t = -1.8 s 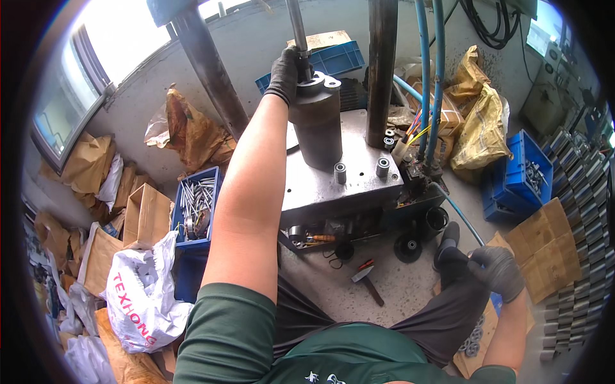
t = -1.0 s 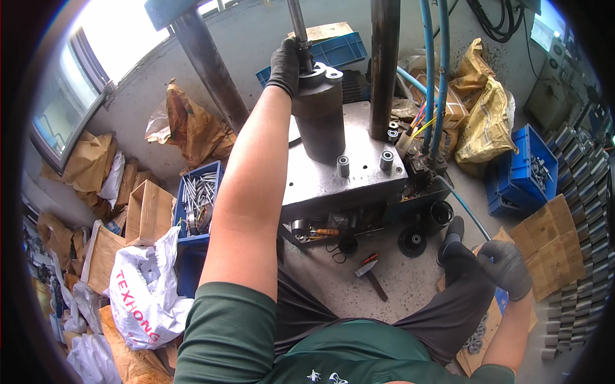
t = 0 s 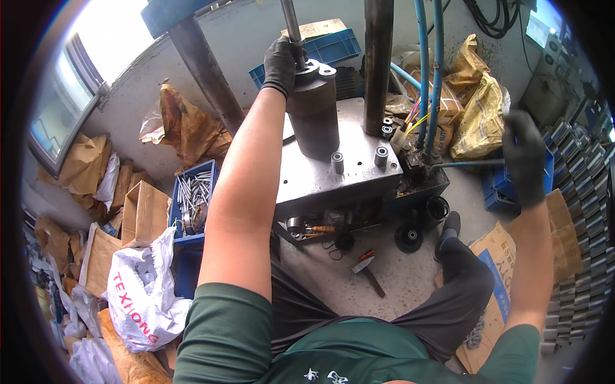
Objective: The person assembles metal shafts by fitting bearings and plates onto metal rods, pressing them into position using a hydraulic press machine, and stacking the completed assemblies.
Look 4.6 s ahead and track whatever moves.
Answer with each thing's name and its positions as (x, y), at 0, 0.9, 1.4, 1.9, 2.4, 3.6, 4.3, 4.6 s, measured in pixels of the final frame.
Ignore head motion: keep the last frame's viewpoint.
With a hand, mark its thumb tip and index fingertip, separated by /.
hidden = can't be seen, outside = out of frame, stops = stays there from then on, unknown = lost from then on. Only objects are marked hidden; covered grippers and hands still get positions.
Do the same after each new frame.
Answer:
blue press control lever with ball knob: (473, 163) (464, 202) (466, 203) (464, 199) stops
left hand: (288, 38)/(299, 40) (311, 41)/(301, 36) (306, 38)/(303, 37) (292, 43)/(302, 39) (295, 48)/(308, 44) stops
right hand: (510, 126)/(509, 120) (482, 253)/(480, 245) (484, 251)/(482, 247) (483, 247)/(482, 239) (486, 245)/(484, 241) (489, 242)/(483, 234) (492, 237)/(484, 226) (495, 227)/(490, 216)

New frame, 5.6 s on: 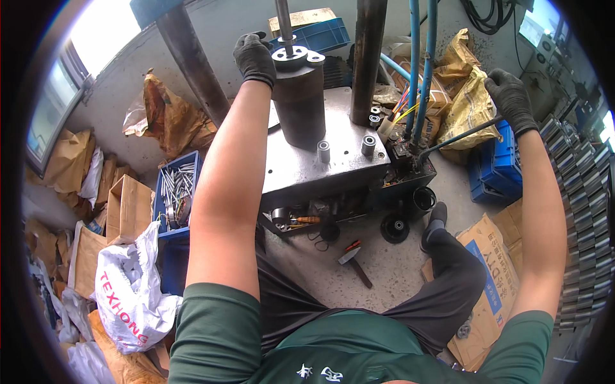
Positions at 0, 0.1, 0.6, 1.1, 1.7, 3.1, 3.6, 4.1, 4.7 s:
steel shaft with fitted plate: (285, 29) (285, 29) (281, 26) (276, 28) (295, 29) (248, 36) (246, 38) (258, 15) (263, 16)
blue press control lever with ball knob: (463, 135) (462, 134) (463, 134) (455, 168) (481, 185) (481, 185) (481, 185) (481, 185) (454, 148)
left hand: (256, 35)/(265, 32) (255, 31)/(264, 29) (284, 32)/(284, 30) (284, 33)/(273, 25) (297, 36)/(291, 32) (279, 27)/(260, 20) (268, 31)/(263, 33) (289, 20)/(277, 23) (290, 21)/(285, 21)
right hand: (486, 78)/(490, 77) (487, 76)/(491, 75) (487, 82)/(491, 80) (478, 197)/(472, 179) (326, 157)/(322, 146) (303, 62)/(311, 49) (302, 60)/(308, 42) (397, 126)/(389, 119) (490, 111)/(493, 101)

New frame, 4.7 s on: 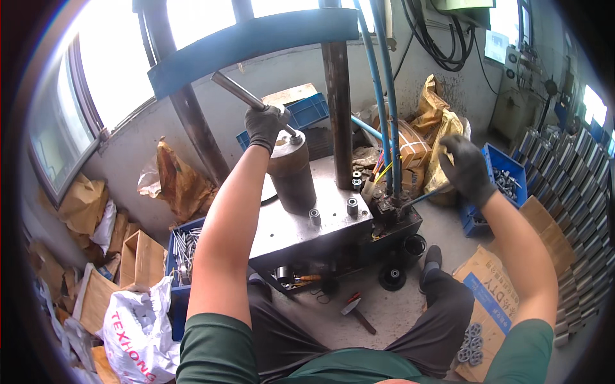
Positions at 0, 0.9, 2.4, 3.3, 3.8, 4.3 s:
steel shaft with fitted plate: (258, 104) (268, 94) (283, 94) stops
blue press control lever with ball knob: (430, 194) (427, 181) (428, 219) (436, 231) (436, 235) (433, 228)
left hand: (278, 108)/(275, 108) (291, 106)/(280, 106) (290, 92)/(285, 92) stops
right hand: (444, 155)/(445, 145) (431, 128)/(436, 127) (439, 242)/(434, 227) (451, 260)/(444, 250) (451, 276)/(452, 274) (452, 257)/(446, 248)

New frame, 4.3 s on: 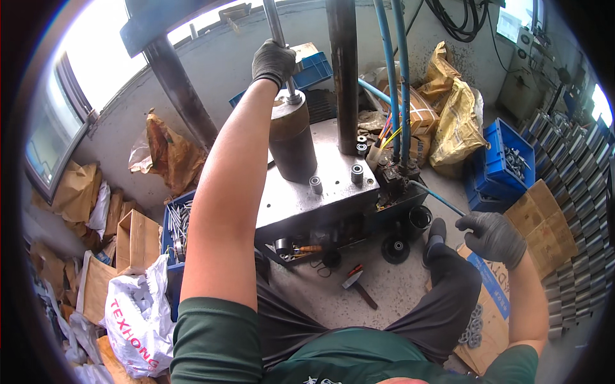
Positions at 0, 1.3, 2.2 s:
blue press control lever with ball knob: (443, 202) (440, 189) (443, 198)
right hand: (467, 238)/(461, 227) (471, 210)/(459, 199) (468, 226)/(459, 212)

